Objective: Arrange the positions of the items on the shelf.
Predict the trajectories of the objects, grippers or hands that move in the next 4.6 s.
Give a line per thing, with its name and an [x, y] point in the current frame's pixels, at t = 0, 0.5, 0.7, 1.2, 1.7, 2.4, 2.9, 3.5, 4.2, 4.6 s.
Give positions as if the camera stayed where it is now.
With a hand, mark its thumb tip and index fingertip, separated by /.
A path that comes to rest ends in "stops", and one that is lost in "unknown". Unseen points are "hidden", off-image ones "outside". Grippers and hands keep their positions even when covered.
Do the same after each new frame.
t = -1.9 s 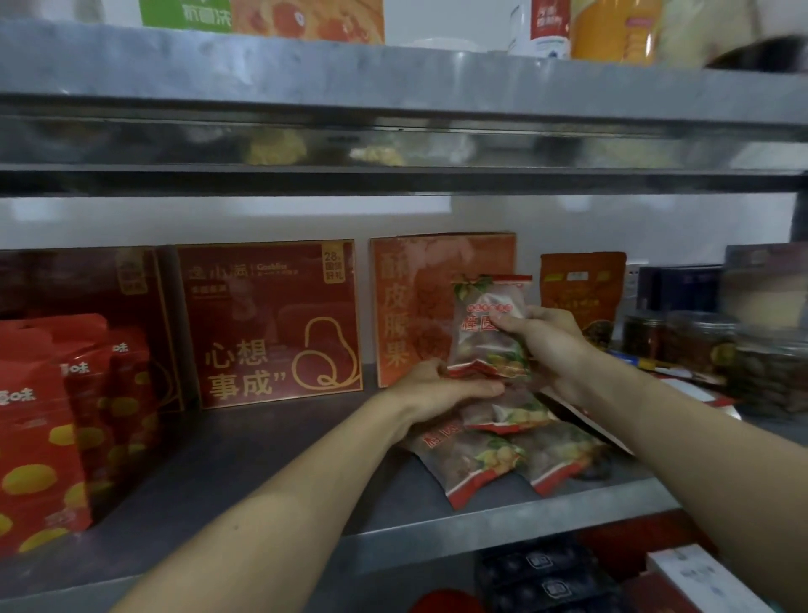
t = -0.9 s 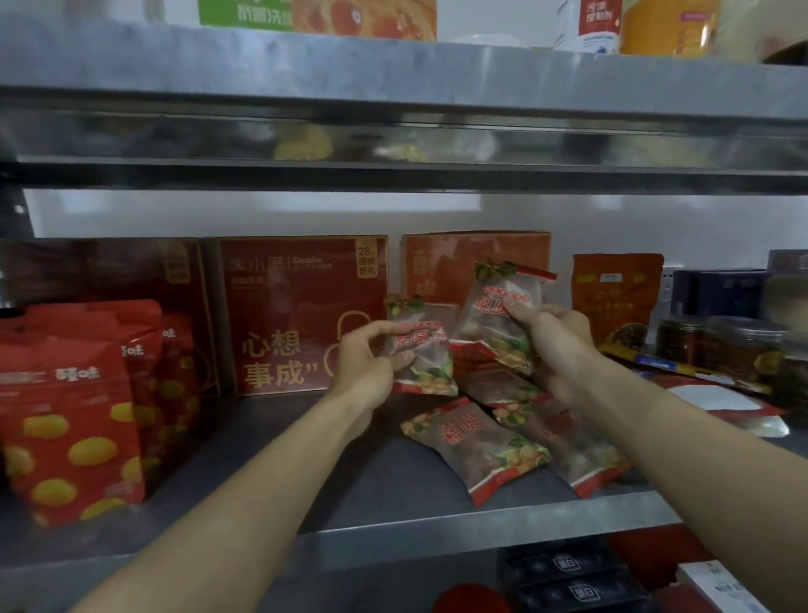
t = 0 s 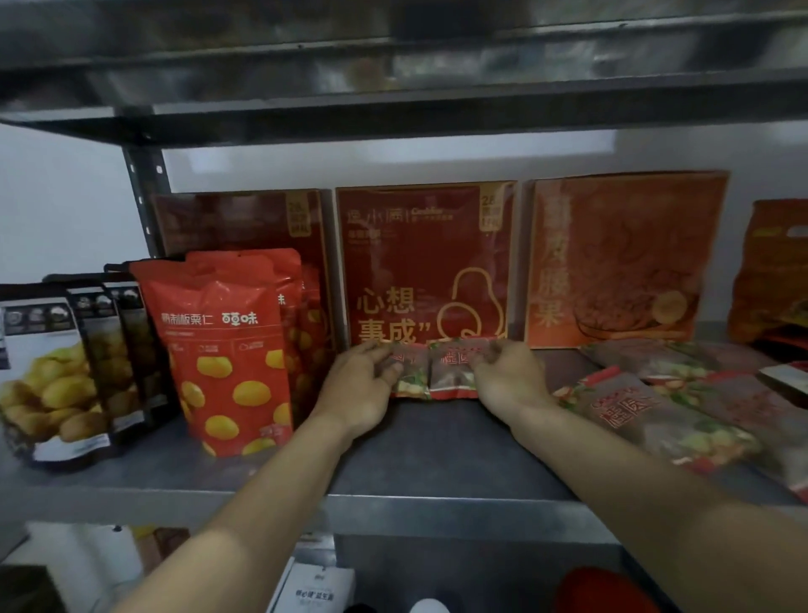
clear dried longan packet with red trim: [650, 420] [650, 420] [650, 420] [638, 430] [553, 372] [407, 402] [395, 420] [386, 421] [365, 418] [353, 416]
clear dried longan packet with red trim: [755, 415] [755, 415] [755, 415] [755, 415] [755, 415] [755, 415] [755, 415] [755, 415] [755, 415] [772, 427]
clear dried longan packet with red trim: [644, 359] [644, 359] [644, 359] [644, 359] [644, 359] [644, 359] [615, 356] [534, 371] [574, 377] [574, 377]
left hand: [397, 359]/[389, 342] [399, 352]/[387, 333] [441, 345]/[432, 315] [643, 402]/[621, 374] [581, 386]/[561, 311] [409, 388]/[409, 350] [371, 396]/[389, 373] [356, 404]/[373, 372] [457, 389]/[457, 333] [772, 429]/[709, 370]
right hand: [480, 349]/[486, 355] [471, 322]/[486, 308] [523, 293]/[528, 292] [612, 391]/[616, 367] [569, 360]/[581, 313] [483, 360]/[495, 332] [601, 380]/[599, 359] [505, 383]/[528, 355] [629, 363]/[645, 309] [767, 429]/[750, 387]

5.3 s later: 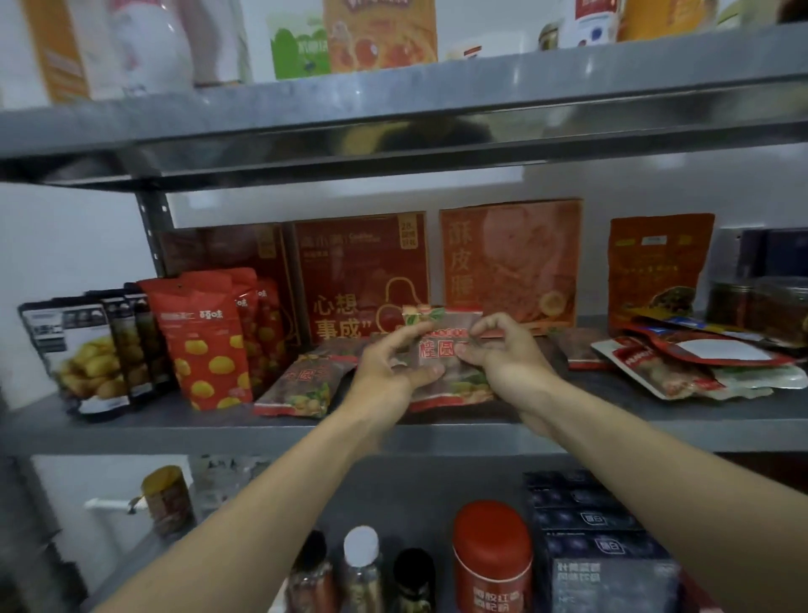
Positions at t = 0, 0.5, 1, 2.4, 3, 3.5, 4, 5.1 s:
clear dried longan packet with red trim: [444, 358] [384, 379] [380, 394] [378, 387] [356, 389] [358, 385] [355, 387] [352, 389]
clear dried longan packet with red trim: [581, 346] [581, 346] [581, 346] [511, 336] [442, 386] [444, 388] [446, 390] [475, 379]
yellow pine nut packet: [701, 330] [701, 330] [701, 330] [701, 330] [701, 330] [701, 330] [701, 330] [704, 298]
left hand: [444, 366]/[441, 321] [374, 366]/[380, 340] [415, 358]/[417, 328] [490, 341]/[503, 328] [434, 392]/[431, 357] [441, 397]/[436, 363] [445, 397]/[439, 359] [701, 334]/[681, 316]
right hand: [456, 348]/[467, 337] [388, 369]/[400, 359] [446, 344]/[470, 329] [520, 350]/[518, 312] [437, 395]/[442, 391] [454, 408]/[446, 386] [454, 421]/[453, 378] [748, 332]/[742, 333]

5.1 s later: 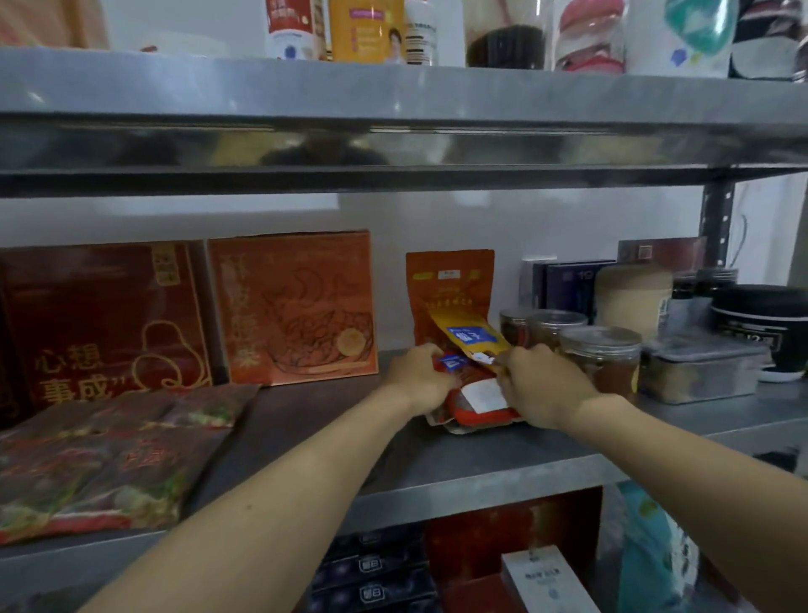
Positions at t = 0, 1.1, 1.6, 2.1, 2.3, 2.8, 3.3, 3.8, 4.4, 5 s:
red and white peanut packet: hidden [342, 361] [289, 367] [270, 394] [268, 397] stops
blue and white peanut packet: hidden [412, 399] [412, 399] [412, 399] [412, 399] [412, 398] [412, 397] [386, 387] [350, 369] [339, 381]
green and white peanut packet: hidden [533, 394] [533, 394] [533, 394] [533, 394] [533, 394] [533, 394] [533, 394] [498, 403] [496, 403]
yellow pine nut packet: [471, 336] [485, 350] [468, 357] [468, 357] [468, 357] [468, 357] [459, 350] [473, 349] [431, 387] [431, 387]
red nut packet with white label: [480, 397] [467, 423] [479, 404] [479, 404] [479, 404] [479, 404] [467, 416] [457, 415] [442, 426] [442, 426]
left hand: [460, 376]/[451, 356] [330, 362]/[331, 333] [290, 371]/[283, 339] [287, 402]/[279, 373] [284, 403]/[275, 375] [324, 381]/[323, 355] [424, 402]/[413, 384] [383, 402]/[380, 379] [341, 392]/[336, 360] [328, 406]/[324, 372]
right hand: [498, 373]/[500, 372] [384, 362]/[410, 330] [304, 386]/[319, 354] [289, 416]/[293, 405] [278, 415]/[286, 409] [316, 377]/[324, 355] [425, 384]/[439, 346] [427, 418]/[440, 381] [503, 376]/[507, 368] [480, 400]/[520, 379]

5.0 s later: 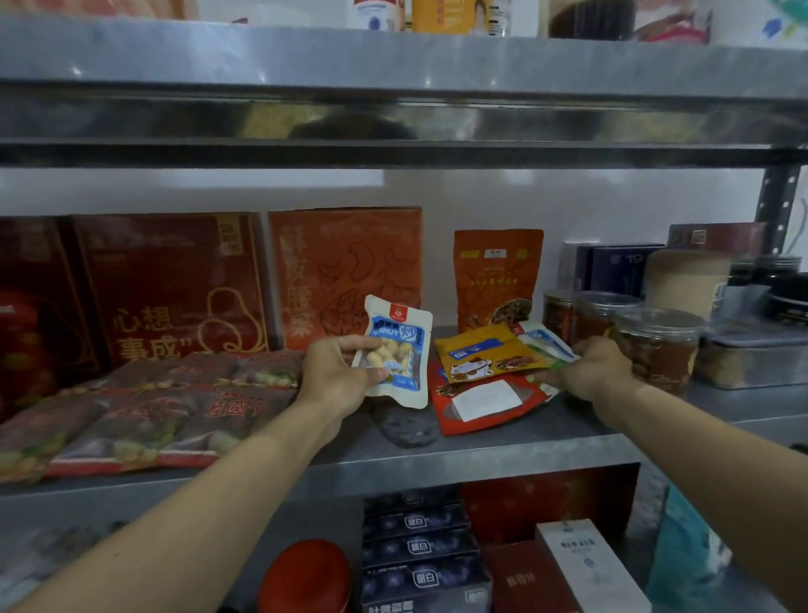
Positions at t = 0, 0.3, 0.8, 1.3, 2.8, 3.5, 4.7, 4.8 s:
blue and white peanut packet: [395, 351] [362, 370] [348, 408] [356, 417] [314, 404] [314, 404] [348, 412] [345, 411]
green and white peanut packet: [553, 377] [567, 352] [486, 342] [406, 369] [429, 382] [425, 371] [410, 363] [410, 363]
blue and white peanut packet: [545, 341] [545, 341] [545, 341] [545, 341] [551, 352] [541, 331] [407, 396] [406, 396]
left hand: [387, 373]/[383, 342] [356, 397]/[351, 363] [335, 417]/[328, 412] [364, 423]/[357, 389] [449, 400]/[448, 358] [446, 356]/[440, 330] [386, 420]/[364, 398] [386, 420]/[365, 398]
right hand: [531, 375]/[569, 358] [573, 347]/[586, 325] [495, 331]/[503, 312] [409, 365]/[419, 355] [547, 352]/[567, 348] [554, 327]/[562, 331] [395, 396]/[437, 403] [396, 397]/[438, 404]

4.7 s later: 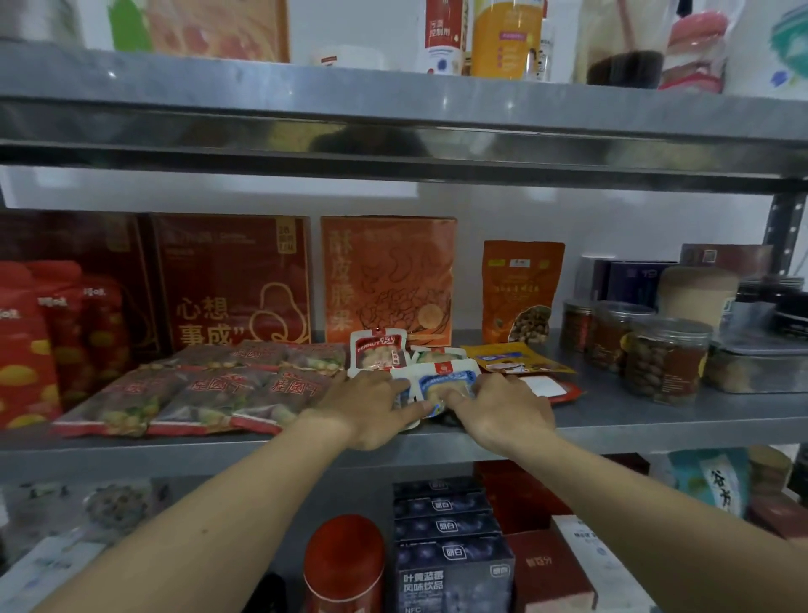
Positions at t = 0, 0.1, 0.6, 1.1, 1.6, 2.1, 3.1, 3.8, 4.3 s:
orange stand-up nut pouch: [520, 292] [520, 292] [520, 292] [520, 292] [534, 284] [532, 279] [686, 256] stops
yellow pine nut packet: [515, 359] [515, 359] [515, 359] [515, 359] [515, 359] [515, 359] [515, 359] [527, 357] [542, 354]
left hand: [432, 400]/[406, 384] [432, 400]/[407, 384] [441, 378]/[420, 354] [490, 342]/[473, 311] [508, 293]/[468, 267] [498, 294]/[485, 292] [508, 324]/[494, 315] [541, 372]/[533, 364] [533, 366]/[518, 357]
right hand: [441, 380]/[474, 391] [441, 380]/[474, 392] [457, 350]/[483, 345] [507, 324]/[520, 319] [525, 289]/[555, 285] [525, 283]/[534, 283] [530, 317]/[546, 316] [553, 375]/[556, 369] [565, 373]/[563, 363]

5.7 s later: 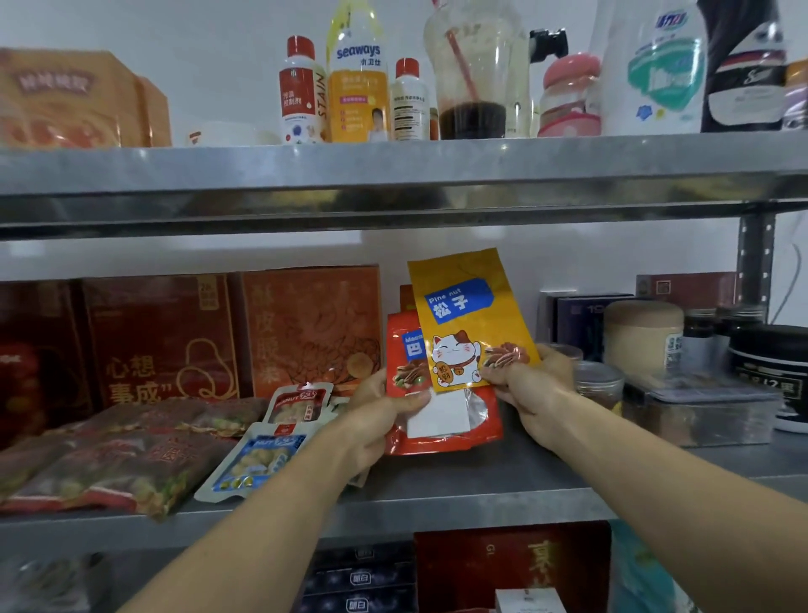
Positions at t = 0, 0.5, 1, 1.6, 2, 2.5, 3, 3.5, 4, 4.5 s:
blue and white peanut packet: [345, 453] [345, 453] [345, 453] [345, 453] [345, 453] [361, 461] [338, 473] [350, 453] [350, 456] [328, 429]
yellow pine nut packet: [470, 317] [482, 350] [464, 418] [476, 425] [484, 430] [497, 437] stops
red nut packet with white label: [438, 392] [377, 375] [384, 375] [438, 398] [450, 423] [451, 416] [458, 424] stops
left hand: [434, 398]/[425, 374] [376, 388]/[357, 360] [385, 385]/[366, 358] [441, 406]/[419, 376] [451, 428]/[435, 413] [385, 429]/[392, 420] [343, 452]/[358, 461] [350, 436]/[354, 422] [357, 425]/[372, 416] [479, 373]/[475, 348]
right hand: [476, 369]/[500, 351] [482, 388]/[506, 366] [466, 445]/[482, 428] [462, 412]/[466, 395] [477, 423]/[480, 426] [413, 429]/[418, 431] [370, 455]/[382, 471] [379, 455]/[379, 443] [370, 425]/[370, 409] [504, 364]/[504, 343]

